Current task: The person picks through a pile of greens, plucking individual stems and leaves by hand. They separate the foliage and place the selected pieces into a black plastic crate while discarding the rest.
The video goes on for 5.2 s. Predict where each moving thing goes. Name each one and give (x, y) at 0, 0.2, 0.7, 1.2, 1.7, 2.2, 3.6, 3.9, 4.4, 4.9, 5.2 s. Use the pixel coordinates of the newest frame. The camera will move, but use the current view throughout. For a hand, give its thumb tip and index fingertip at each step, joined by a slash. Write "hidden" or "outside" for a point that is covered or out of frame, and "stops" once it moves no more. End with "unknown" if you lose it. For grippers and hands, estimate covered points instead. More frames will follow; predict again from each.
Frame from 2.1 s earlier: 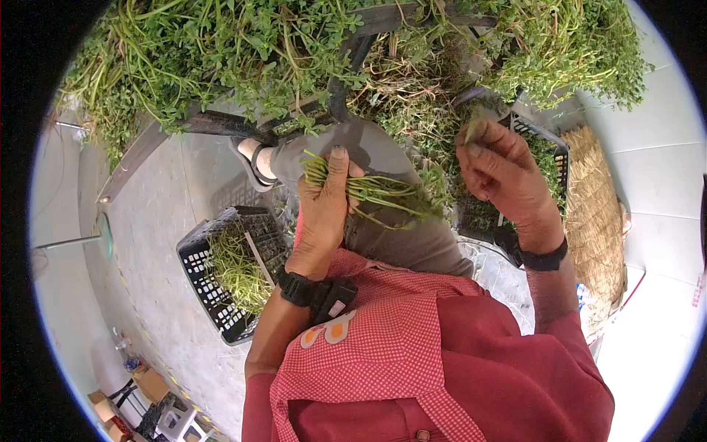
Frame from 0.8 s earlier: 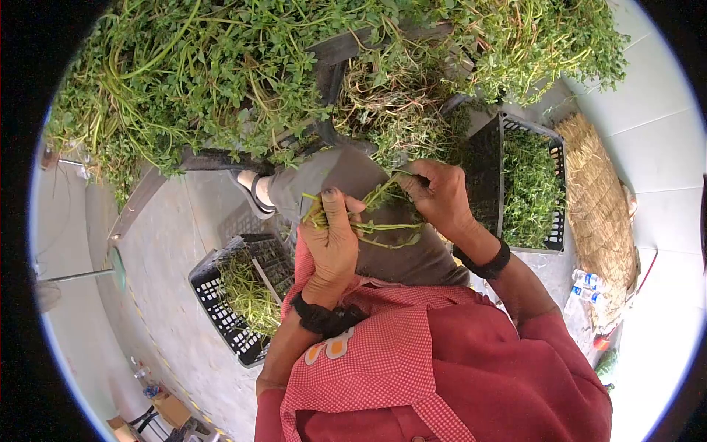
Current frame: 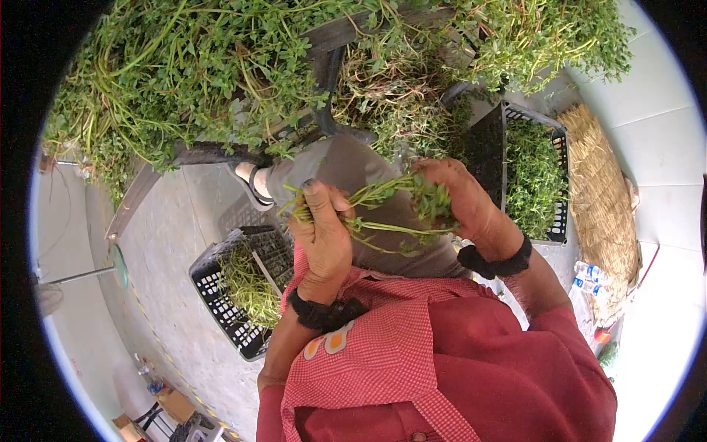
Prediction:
bunch of green stems: (370, 208) (355, 208) (344, 200) (339, 206) (349, 196) (357, 194) (378, 205) (368, 210) (357, 203) (353, 204) (347, 203)
left hand: (307, 181)/(334, 206) (294, 180)/(322, 201) (277, 179)/(305, 201) (281, 179)/(309, 199) (309, 178)/(337, 180) (338, 180)/(357, 186) (376, 199)/(386, 200) (330, 181)/(349, 197) (313, 176)/(338, 188) (308, 178)/(340, 186) (302, 180)/(332, 184)
right hand: (419, 186)/(411, 182) (416, 201)/(421, 209) (451, 134)/(439, 144) (386, 209)/(376, 204) (394, 192)/(383, 191) (379, 192)/(382, 183) (401, 186)/(405, 167) (514, 167)/(514, 164) (513, 166)/(509, 163) (420, 213)/(418, 195) (420, 188)/(420, 175)

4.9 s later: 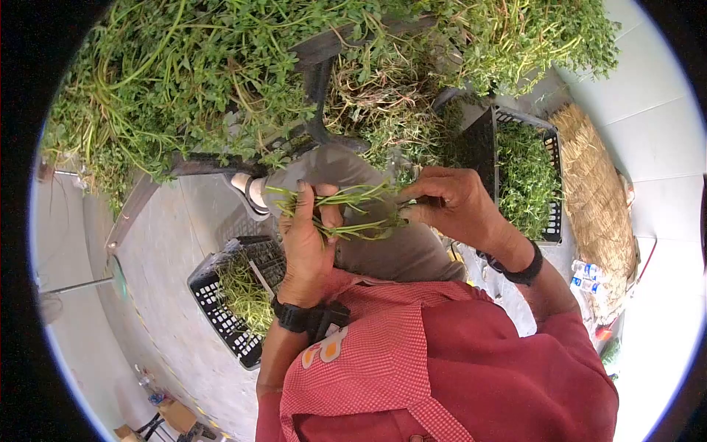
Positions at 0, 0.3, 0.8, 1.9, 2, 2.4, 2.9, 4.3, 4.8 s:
bunch of green stems: (342, 209) (337, 209) (334, 211) (326, 212) (327, 212) (333, 214) (340, 216) (323, 210) (305, 217)
left hand: (300, 185)/(330, 192) (294, 188)/(323, 191) (294, 189)/(324, 193) (286, 188)/(314, 197) (283, 188)/(314, 199) (284, 189)/(318, 201) (290, 188)/(325, 198) (278, 193)/(306, 204) (261, 197)/(281, 210)
right hand: (408, 216)/(405, 198) (407, 192)/(407, 179) (387, 189)/(391, 178) (419, 152)/(412, 168) (404, 168)/(401, 183) (379, 194)/(386, 209) (407, 196)/(407, 211) (368, 206)/(371, 205) (404, 184)/(395, 175)

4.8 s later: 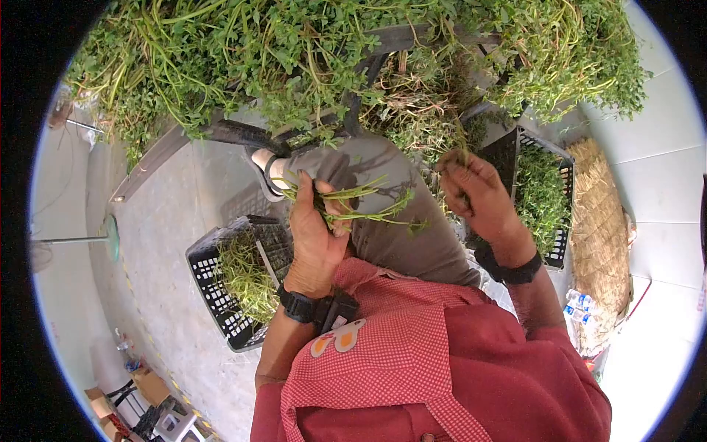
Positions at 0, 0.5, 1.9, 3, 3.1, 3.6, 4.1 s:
bunch of green stems: (345, 202) (349, 203) (326, 204) (343, 199) (346, 202) (352, 216) (301, 210)
left hand: (301, 174)/(321, 190) (302, 176)/(324, 193) (285, 179)/(303, 196) (304, 185)/(339, 189) (310, 188)/(346, 192) (310, 189)/(339, 217) (316, 195)/(338, 201)
right hand: (452, 185)/(444, 176) (400, 224)/(401, 210) (429, 206)/(424, 201) (424, 214)/(409, 211) (398, 228)/(383, 227) (377, 228)/(363, 205) (378, 211)/(370, 210)

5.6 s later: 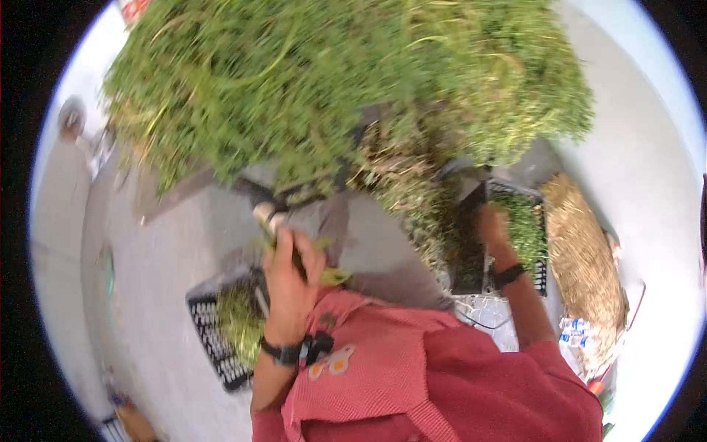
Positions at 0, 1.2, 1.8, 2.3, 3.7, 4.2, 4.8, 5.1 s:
long branching leafy sprigs: hidden hidden hidden (303, 1) (414, 75) (385, 114) (390, 121) (404, 125)
left hand: (285, 235)/(305, 248) (208, 313)/(197, 318) (245, 322)/(246, 319) (266, 308)/(266, 304) (296, 248)/(300, 240) (335, 209)/(339, 191) (314, 189)/(329, 192) (356, 257)/(367, 238)
right hand: (474, 223)/(474, 214) (365, 63)/(368, 53) outside (321, 4)/outside (395, 73)/(391, 64) (369, 114)/(363, 107) (395, 112)/(380, 107) (389, 123)/(376, 116)

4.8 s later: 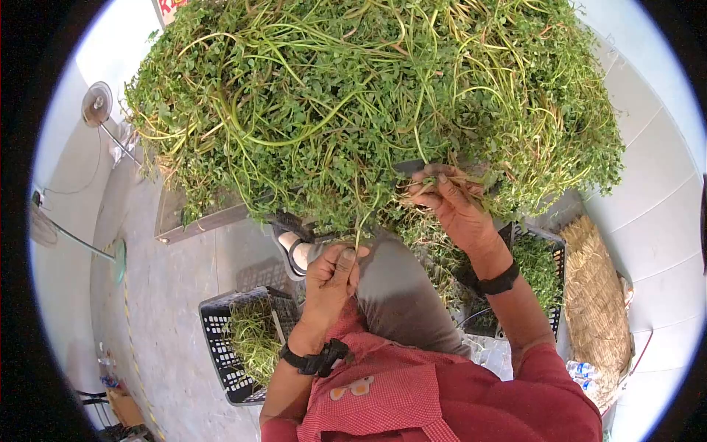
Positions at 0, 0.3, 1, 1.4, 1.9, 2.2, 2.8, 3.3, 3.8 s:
long branching leafy sprigs: (436, 188) (449, 193) (409, 231) (391, 251) (363, 252) (362, 260) (334, 308) (349, 335) (361, 327)
left hand: (352, 251)/(366, 252) (387, 317)/(398, 298) (369, 213)/(370, 186) (358, 200)/(366, 186) (350, 220)/(349, 192) (361, 244)/(358, 213) (329, 280)/(335, 268) (298, 287)/(310, 279) (320, 276)/(333, 272)
right hand: (442, 178)/(427, 170) (435, 191)/(421, 178) (408, 228)/(388, 233) (405, 269)/(393, 240) (448, 138)/(443, 123) (418, 144)/(426, 137) (462, 233)/(464, 241) (466, 273)/(468, 280) (436, 279)/(433, 287)

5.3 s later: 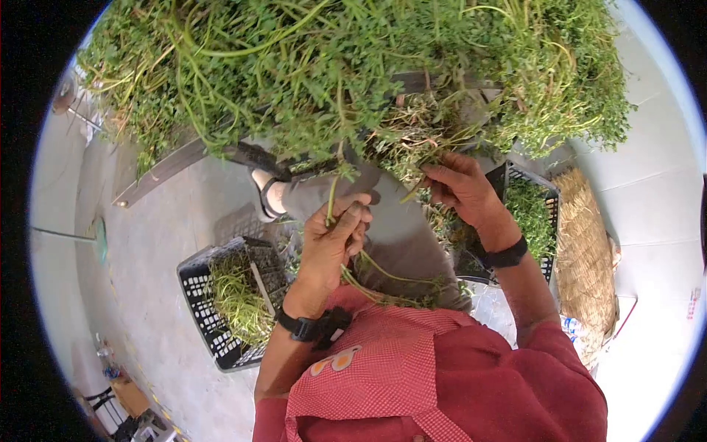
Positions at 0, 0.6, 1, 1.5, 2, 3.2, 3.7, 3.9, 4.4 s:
long branching leafy sprigs: (359, 260) (374, 256) (372, 255) (369, 262) (370, 263) (401, 247) (386, 252) (374, 251) (364, 258)
left hand: (356, 206)/(364, 207) (385, 213)/(390, 214) (385, 215)/(387, 216) (379, 213)/(389, 215) (332, 197)/(392, 216) (383, 222)/(393, 221) (380, 217)/(394, 213) (377, 217)/(388, 221) (313, 200)/(333, 203)
right hand: (430, 165)/(428, 173) (407, 198)/(407, 202) (414, 195)/(410, 194) (398, 210)/(385, 185) (377, 194)/(373, 204) (395, 200)/(399, 201) (389, 193)/(391, 205) (374, 240)/(383, 237) (451, 151)/(448, 156)

